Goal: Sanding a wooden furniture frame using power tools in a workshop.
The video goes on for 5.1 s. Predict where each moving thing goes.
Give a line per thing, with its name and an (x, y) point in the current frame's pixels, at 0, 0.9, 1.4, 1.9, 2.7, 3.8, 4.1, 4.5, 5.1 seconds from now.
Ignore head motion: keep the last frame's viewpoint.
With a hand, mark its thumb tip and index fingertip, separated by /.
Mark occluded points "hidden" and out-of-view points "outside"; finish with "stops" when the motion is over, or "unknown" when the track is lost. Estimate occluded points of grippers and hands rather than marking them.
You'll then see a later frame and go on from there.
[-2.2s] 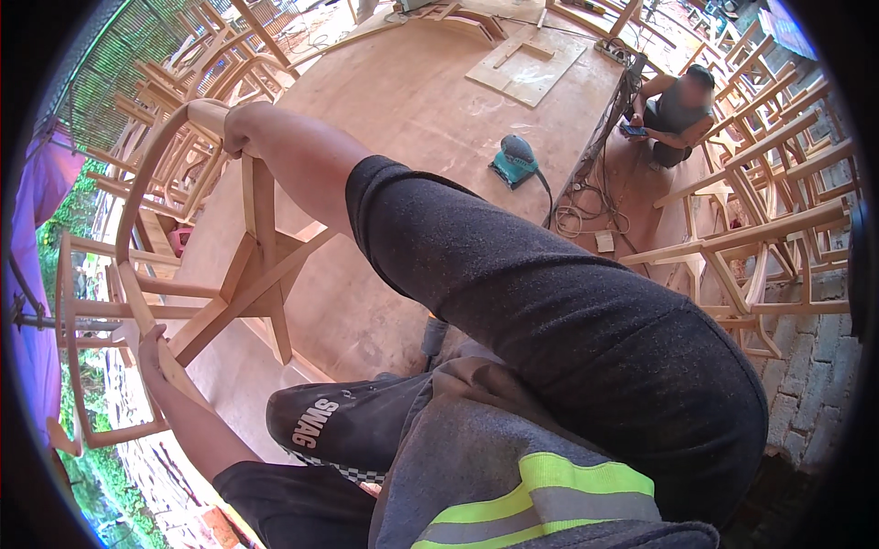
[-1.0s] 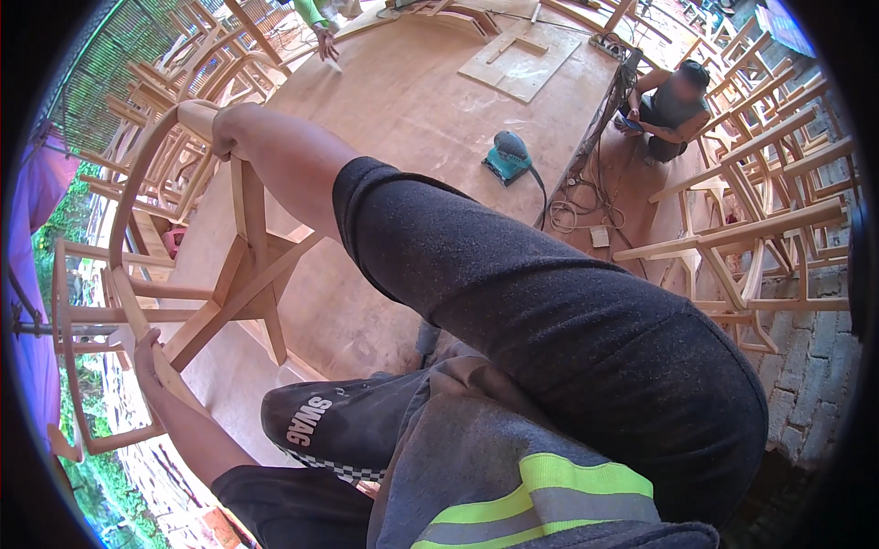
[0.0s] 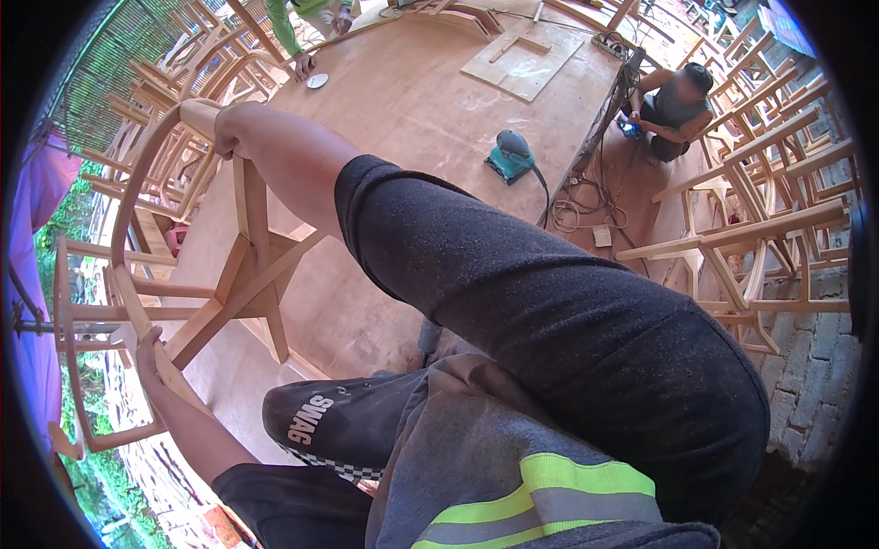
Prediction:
wooden chair frame: (249, 283) (251, 281) (252, 278) (253, 276) (258, 269) (255, 285) (253, 295) (249, 307) (274, 289)
round black-and-white sanding disc: (317, 81) (317, 81) (317, 81) (317, 81) (317, 81) (317, 81) (317, 81) (347, 126) (345, 126)
left hand: (158, 327)/(159, 334) (157, 327)/(161, 332) (161, 327)/(162, 335) (160, 327)/(159, 332) (160, 326)/(158, 334) (226, 188)/(239, 208) (217, 216)/(237, 228) (212, 230)/(231, 239) (219, 220)/(235, 230)
right hand: (227, 159)/(231, 140) (230, 157)/(232, 140) (236, 150)/(234, 137) (234, 150)/(236, 136) (233, 153)/(250, 120) (391, 146)/(387, 130) (357, 152)/(351, 132) (350, 154)/(347, 134) (345, 136)/(344, 112)

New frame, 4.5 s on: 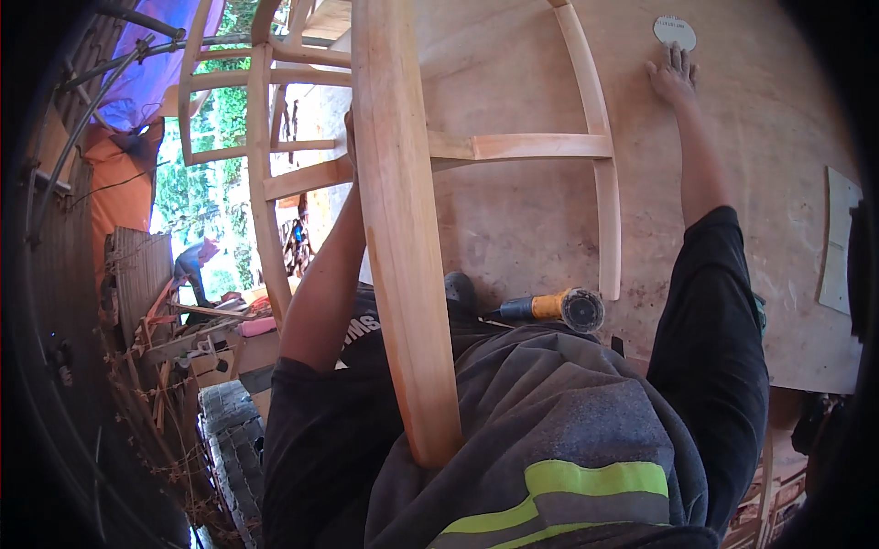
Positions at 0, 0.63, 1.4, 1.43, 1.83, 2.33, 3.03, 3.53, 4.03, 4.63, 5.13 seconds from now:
wooden chair frame: (391, 158) (421, 163) (419, 162) (416, 162) (412, 161) (395, 165) (391, 181) stops
round black-and-white sanding disc: (673, 34) (640, 35) (639, 298) (638, 303) (623, 359) (608, 341) (477, 402) (462, 403) (470, 394) stops
left hand: (357, 101)/(388, 112) (366, 104)/(395, 108) (362, 72)/(393, 67) (363, 70)/(394, 64) (369, 63)/(399, 53) (381, 55)/(418, 39) (547, 239)/(544, 234) (580, 282)/(587, 270) (579, 284)/(587, 274) (582, 291)/(587, 274) (582, 291)/(587, 273)
right hand: (650, 65)/(666, 42) (662, 41)/(683, 15) (664, 272)/(664, 260) (663, 273)/(663, 262) (662, 279)/(669, 261) (654, 255)/(696, 241) (605, 311)/(619, 297) (595, 302)/(615, 288) (582, 324)/(617, 301) stops

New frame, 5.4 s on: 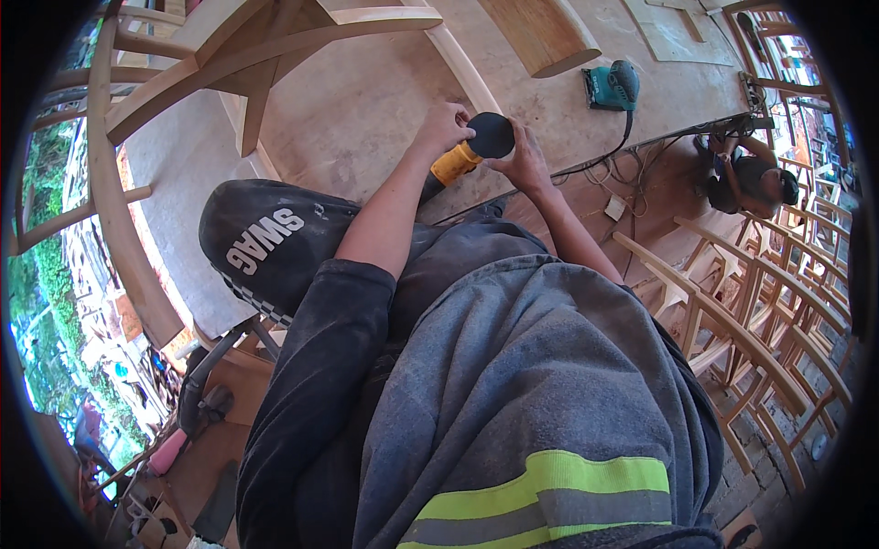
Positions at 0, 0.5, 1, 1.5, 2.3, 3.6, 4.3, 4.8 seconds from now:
left hand: (472, 135)/(466, 123) (473, 134)/(467, 118) (485, 135)/(474, 123) (485, 134)/(472, 123) (482, 140)/(470, 142) stops
right hand: (490, 161)/(513, 118) (490, 141)/(512, 118) (494, 138)/(506, 125) (495, 123)/(493, 122) (497, 135)/(508, 118) (497, 137)/(513, 111) (497, 159)/(494, 110) (497, 146)/(493, 111)

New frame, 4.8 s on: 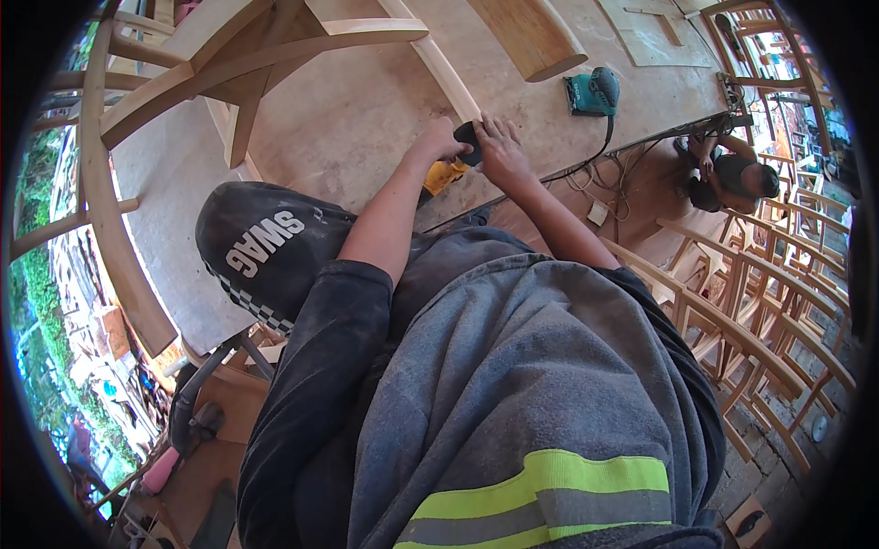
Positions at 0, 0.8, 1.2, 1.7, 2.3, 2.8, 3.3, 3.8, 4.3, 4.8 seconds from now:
left hand: (468, 149)/(452, 152) (475, 150)/(455, 149) (472, 142)/(455, 130) (476, 145)/(461, 137) stops
right hand: (483, 154)/(478, 120) (485, 168)/(479, 123) (495, 146)/(508, 132) (484, 142)/(483, 145) (482, 142)/(482, 144) (483, 142)/(490, 138) (473, 169)/(499, 121) (474, 167)/(497, 122) (474, 168)/(495, 123) (476, 149)/(497, 124)

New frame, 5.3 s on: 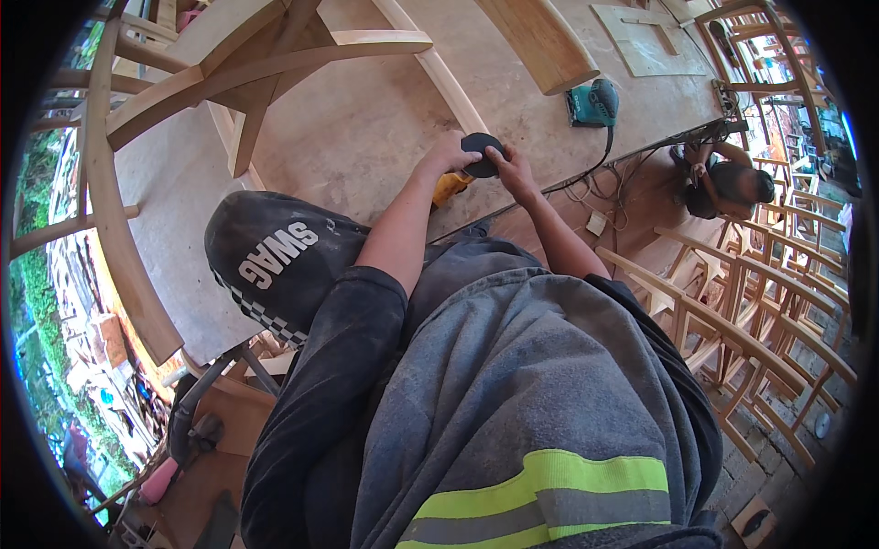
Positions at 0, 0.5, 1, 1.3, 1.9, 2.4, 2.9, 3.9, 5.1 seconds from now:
left hand: (479, 156)/(469, 148) (479, 158)/(468, 149) (475, 154)/(460, 139) (490, 173)/(486, 147) (482, 174)/(487, 147) (487, 173)/(485, 142) (477, 157)/(458, 151) stops
right hand: (489, 147)/(489, 154) (483, 148)/(486, 152) (482, 149)/(485, 150) (482, 151)/(485, 154) (491, 149)/(487, 154) (489, 150)/(490, 155) (490, 150)/(492, 155) (475, 130)/(478, 127) (462, 175)/(478, 127)

